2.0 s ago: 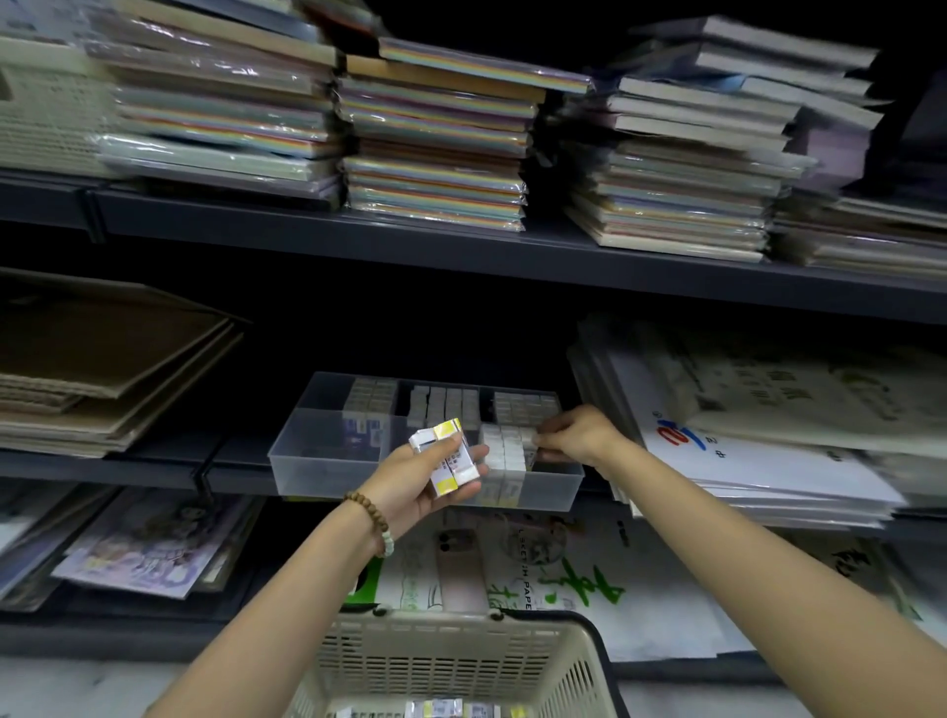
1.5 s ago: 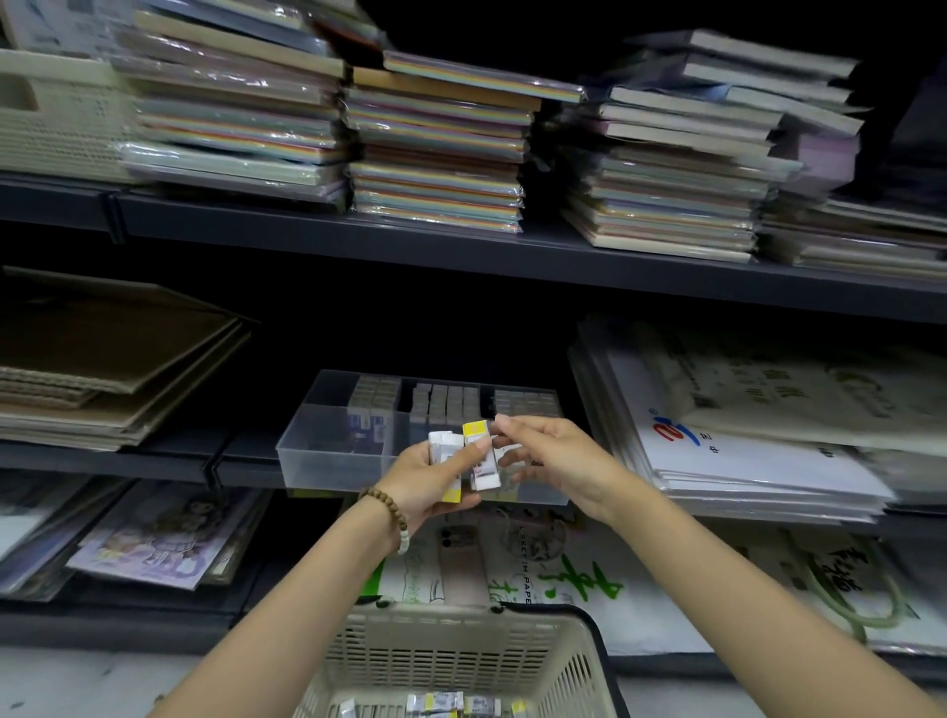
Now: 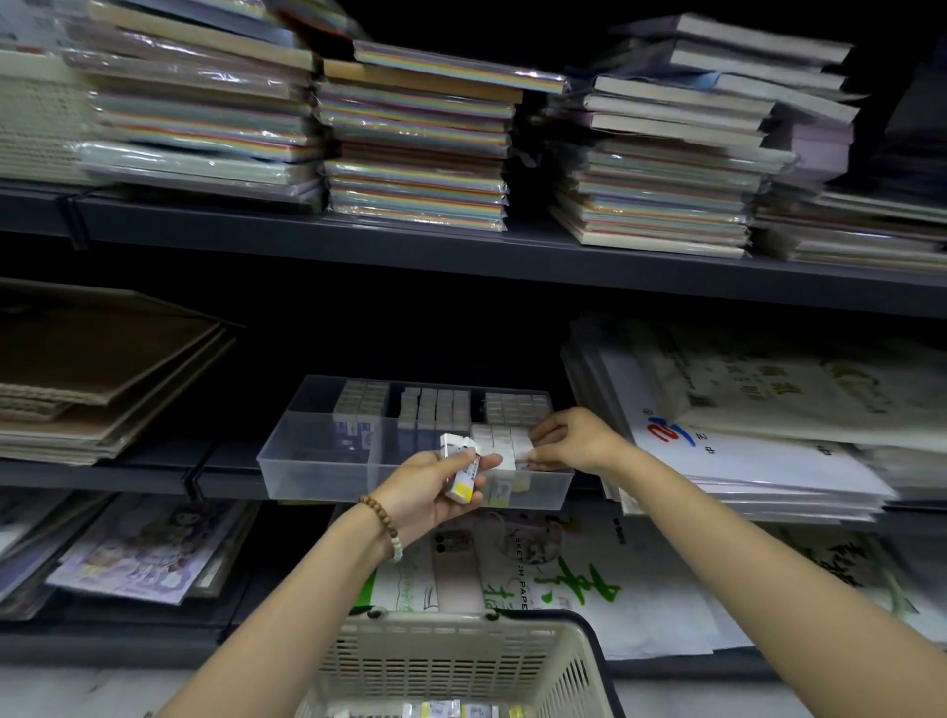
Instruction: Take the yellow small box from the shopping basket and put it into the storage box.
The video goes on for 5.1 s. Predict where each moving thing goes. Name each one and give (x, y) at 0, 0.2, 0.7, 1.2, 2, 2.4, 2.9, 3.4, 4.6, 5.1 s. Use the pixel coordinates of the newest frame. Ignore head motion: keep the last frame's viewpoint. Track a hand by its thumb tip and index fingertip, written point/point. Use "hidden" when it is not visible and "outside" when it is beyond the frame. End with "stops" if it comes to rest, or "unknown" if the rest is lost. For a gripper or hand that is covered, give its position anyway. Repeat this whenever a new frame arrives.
small white and yellow box: (525, 452) (526, 471) (526, 471) hidden hidden hidden hidden hidden hidden hidden
small white and yellow box: (462, 469) (459, 453) (507, 445) (546, 444) (529, 480) (523, 476) (523, 478) (523, 478) hidden hidden
left hand: (475, 451)/(483, 458) (464, 437)/(480, 448) (500, 417)/(504, 439) (487, 456)/(487, 436) (492, 462)/(488, 439) (492, 468)/(490, 438) (487, 476)/(482, 438) outside outside outside
right hand: (527, 458)/(530, 444) (536, 427)/(536, 421) (515, 427)/(501, 427) (543, 423)/(535, 416) (528, 455)/(539, 452) (520, 460)/(535, 447) (529, 450)/(538, 428) outside outside outside

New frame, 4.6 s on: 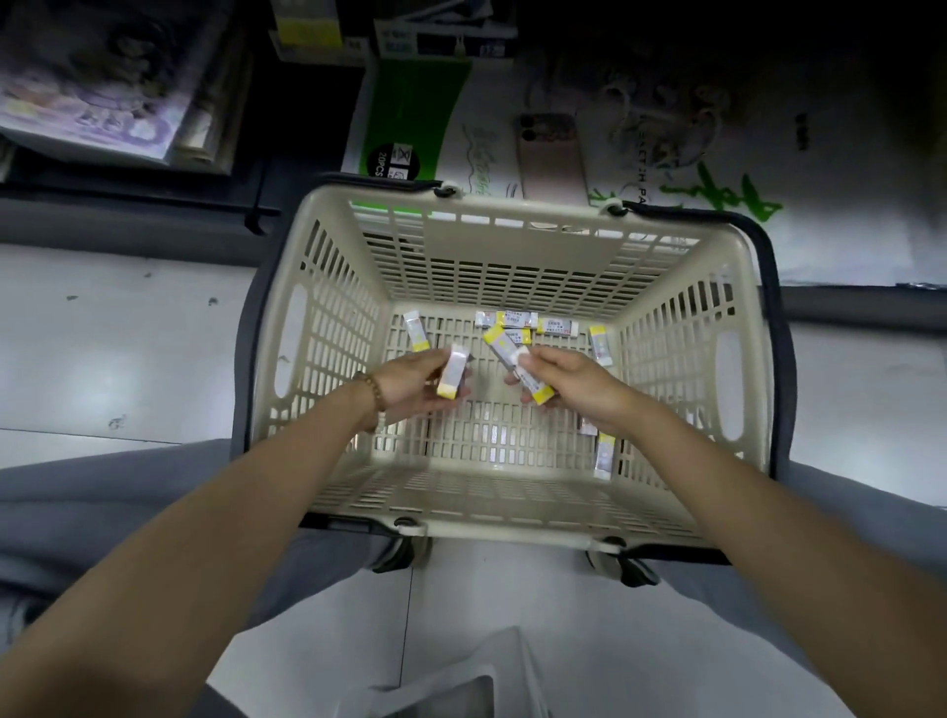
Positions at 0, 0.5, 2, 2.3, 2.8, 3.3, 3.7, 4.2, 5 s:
small white and yellow box: (453, 370) (444, 351) (446, 380) (445, 379) (430, 353) (413, 346) (420, 339) (406, 340) (419, 290)
small white and yellow box: (506, 348) (465, 342) (449, 379) (450, 380) (441, 355) (426, 350) (429, 344) (417, 337) (442, 285)
small white and yellow box: (531, 382) (544, 344) (468, 380) (466, 377) (448, 351) (432, 348) (437, 334) (426, 332) (457, 280)
small white and yellow box: (589, 423) (589, 423) (573, 467) (532, 407) (456, 361) (441, 347) (446, 334) (433, 329) (465, 277)
small white and yellow box: (515, 336) (515, 336) (515, 336) (515, 336) (515, 336) (499, 351) (475, 316) (438, 336) (473, 277)
small white and yellow box: (516, 318) (516, 318) (516, 318) (516, 318) (516, 318) (516, 318) (516, 318) (514, 321) (547, 285)
left hand: (451, 344)/(471, 368) (475, 354)/(496, 340) (480, 374)/(492, 373) (472, 356)/(486, 365) (465, 341)/(471, 351) (450, 340)/(453, 347) (455, 317)/(460, 330) (440, 326)/(440, 334) (476, 266)/(477, 271)
right hand: (518, 358)/(505, 363) (537, 334)/(527, 324) (583, 466)/(574, 453) (539, 408)/(540, 403) (512, 353)/(514, 346) (505, 367)/(513, 355) (474, 340)/(480, 339) (512, 330)/(523, 312) (559, 281)/(543, 263)

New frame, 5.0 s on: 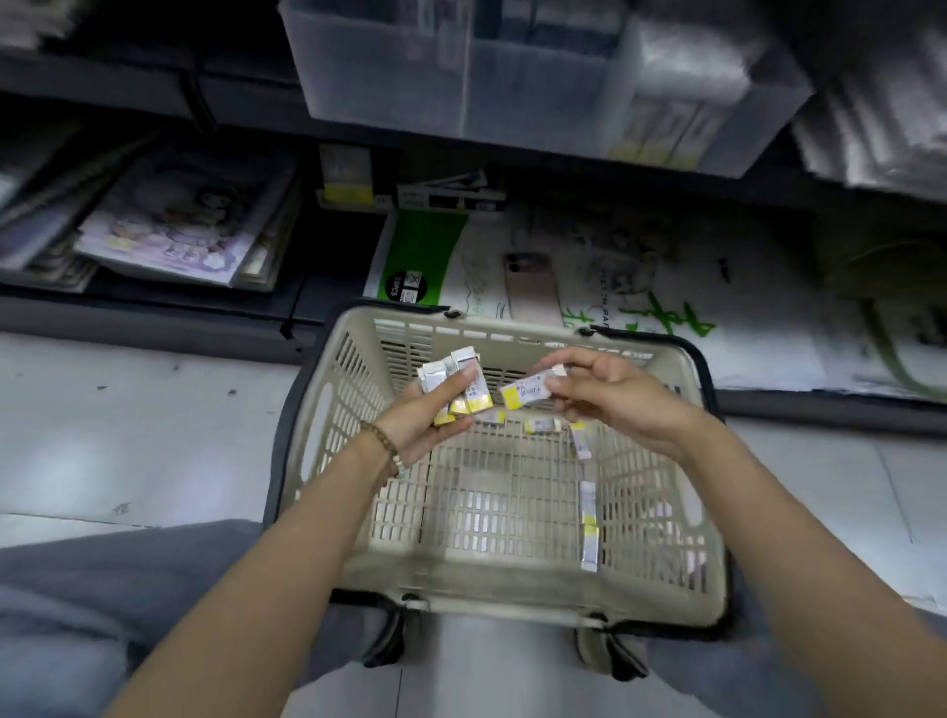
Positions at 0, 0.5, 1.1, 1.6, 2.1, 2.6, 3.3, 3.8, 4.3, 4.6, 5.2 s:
small white and yellow box: (435, 391) (480, 296) (548, 207) (582, 155) outside outside (661, 0) (688, 38) (772, 15) outside (776, 33)
small white and yellow box: (448, 385) (503, 301) (581, 197) (611, 143) outside (642, 2) (719, 18) outside (798, 12) outside (789, 35)
small white and yellow box: (462, 382) (521, 306) (620, 234) (646, 176) (796, 13) (744, 57) outside hidden hidden hidden hidden
small white and yellow box: (473, 379) (553, 293) (666, 206) (692, 151) (815, 5) (754, 54) hidden hidden hidden hidden hidden
small white and yellow box: (533, 388) (558, 338) (659, 259) (676, 209) (804, 33) (740, 84) hidden hidden hidden hidden hidden
left hand: (476, 370)/(476, 374) (574, 280)/(569, 302) (672, 191)/(639, 240) (703, 103)/(653, 201) outside outside/(680, 4) outside/(742, 33) outside/(757, 39) outside outside (705, 78)/(698, 16)
right hand: (542, 385)/(529, 370) (564, 311)/(545, 266) (687, 227)/(629, 202) (712, 176)/(657, 150) (816, 10)/outside (738, 64)/(734, 19) outside outside outside outside outside

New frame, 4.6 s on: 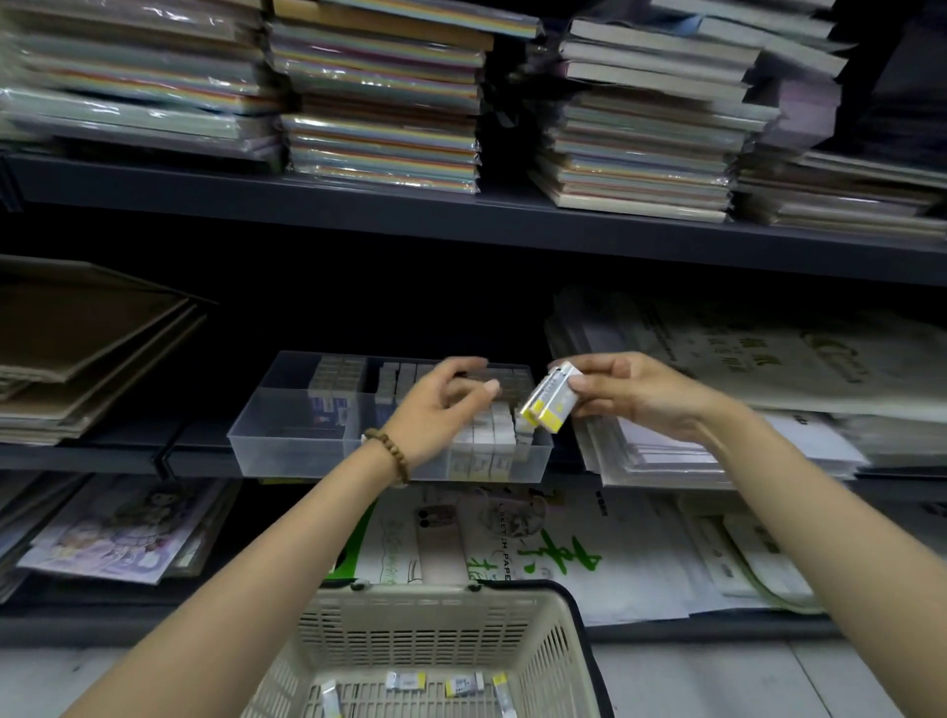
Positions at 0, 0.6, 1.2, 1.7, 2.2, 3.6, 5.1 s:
small white and yellow box: (543, 394) (528, 412) (526, 427) (525, 427) hidden hidden hidden
small white and yellow box: (556, 398) (535, 414) (532, 437) (531, 443) hidden hidden hidden
left hand: (492, 389)/(491, 363) (489, 445)/(485, 404) (490, 448)/(486, 409) (484, 451)/(476, 394) (529, 442)/(540, 423) (529, 463)/(532, 415) (533, 468)/(537, 449)
right hand: (567, 385)/(546, 373) (535, 400)/(529, 381) (534, 419)/(531, 394) (516, 410)/(517, 412) (551, 410)/(544, 395) (542, 421)/(540, 404) (546, 421)/(541, 407)

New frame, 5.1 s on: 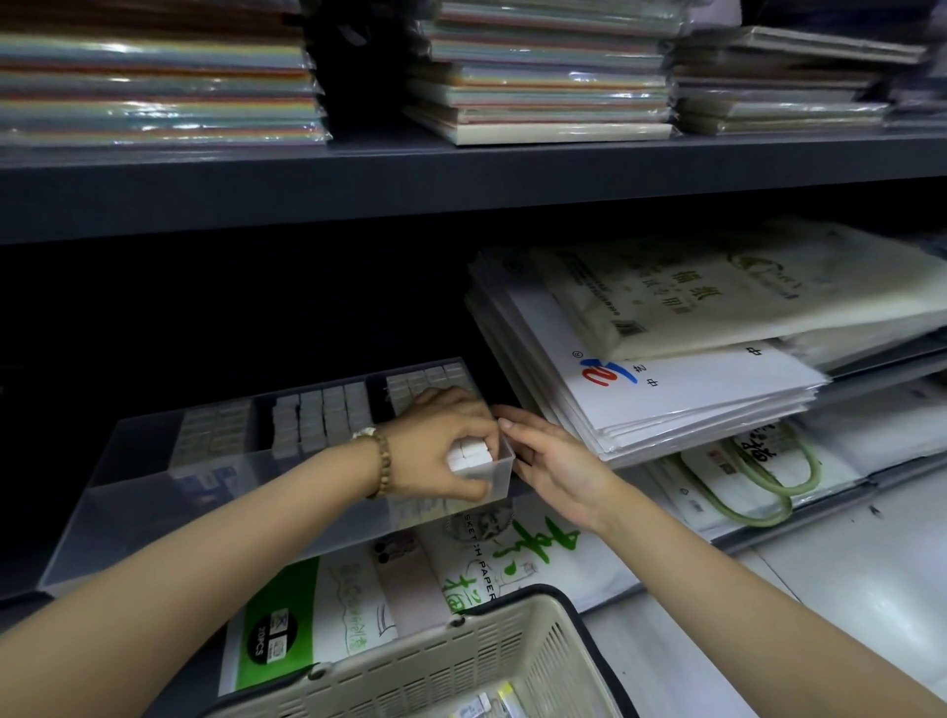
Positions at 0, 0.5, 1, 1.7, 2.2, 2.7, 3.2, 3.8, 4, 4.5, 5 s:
small white and yellow box: (469, 712) (469, 712) (469, 712) (469, 712) (469, 712) (469, 712) (468, 714) outside outside outside outside
left hand: (497, 489)/(495, 461) (490, 498)/(504, 430) (433, 583)/(421, 494) outside outside outside outside outside outside outside outside
right hand: (497, 423)/(487, 407) (499, 424)/(486, 406) (535, 514)/(516, 476) outside outside outside outside/(465, 704) outside/(463, 716) outside outside outside/(514, 691)

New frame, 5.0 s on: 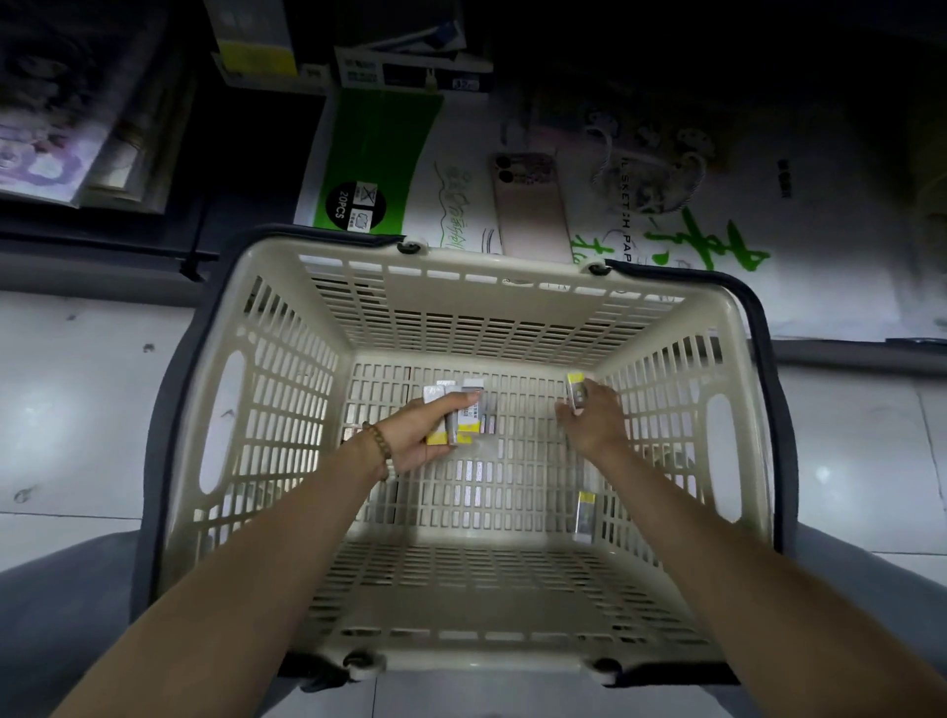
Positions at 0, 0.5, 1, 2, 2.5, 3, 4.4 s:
small white and yellow box: (435, 415) (419, 408) (433, 438) (349, 375) hidden hidden hidden
small white and yellow box: (450, 413) (434, 409) (446, 429) (423, 302) outside hidden hidden
small white and yellow box: (460, 415) (440, 416) (460, 432) (456, 278) outside hidden hidden
small white and yellow box: (471, 407) (456, 412) (468, 427) (473, 263) outside outside outside
small white and yellow box: (577, 391) (520, 390) (480, 420) (488, 255) outside outside outside
small white and yellow box: (584, 517) (584, 517) (584, 517) (553, 227) outside outside outside
left hand: (479, 398)/(484, 401) (461, 389)/(473, 402) (481, 430)/(482, 420) (488, 267)/(489, 259) outside unknown
right hand: (560, 401)/(585, 382) (517, 394)/(524, 387) (551, 465)/(550, 456) (564, 240)/(577, 247) outside unknown

